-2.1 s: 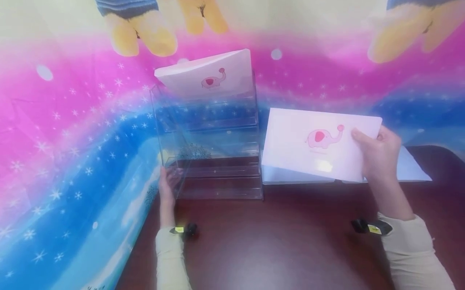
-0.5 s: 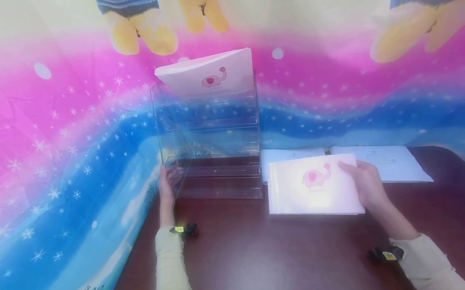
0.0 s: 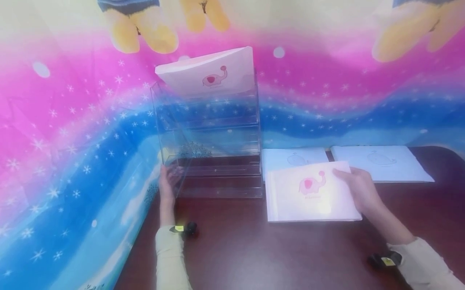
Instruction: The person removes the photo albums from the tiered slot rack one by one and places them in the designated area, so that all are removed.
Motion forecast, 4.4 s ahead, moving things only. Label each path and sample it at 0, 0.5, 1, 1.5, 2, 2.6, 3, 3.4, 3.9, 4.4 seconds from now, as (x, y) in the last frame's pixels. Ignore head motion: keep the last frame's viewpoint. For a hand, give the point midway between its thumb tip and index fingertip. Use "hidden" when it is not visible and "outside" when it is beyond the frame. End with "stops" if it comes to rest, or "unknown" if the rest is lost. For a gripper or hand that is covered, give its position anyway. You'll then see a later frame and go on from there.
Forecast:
pink elephant photo album: (311, 192) (310, 200) (309, 204) (310, 208) (309, 210) stops
right hand: (338, 169) (335, 176) (333, 182) (333, 189) (336, 199) (331, 167) (319, 120) (295, 93) (274, 82) unknown

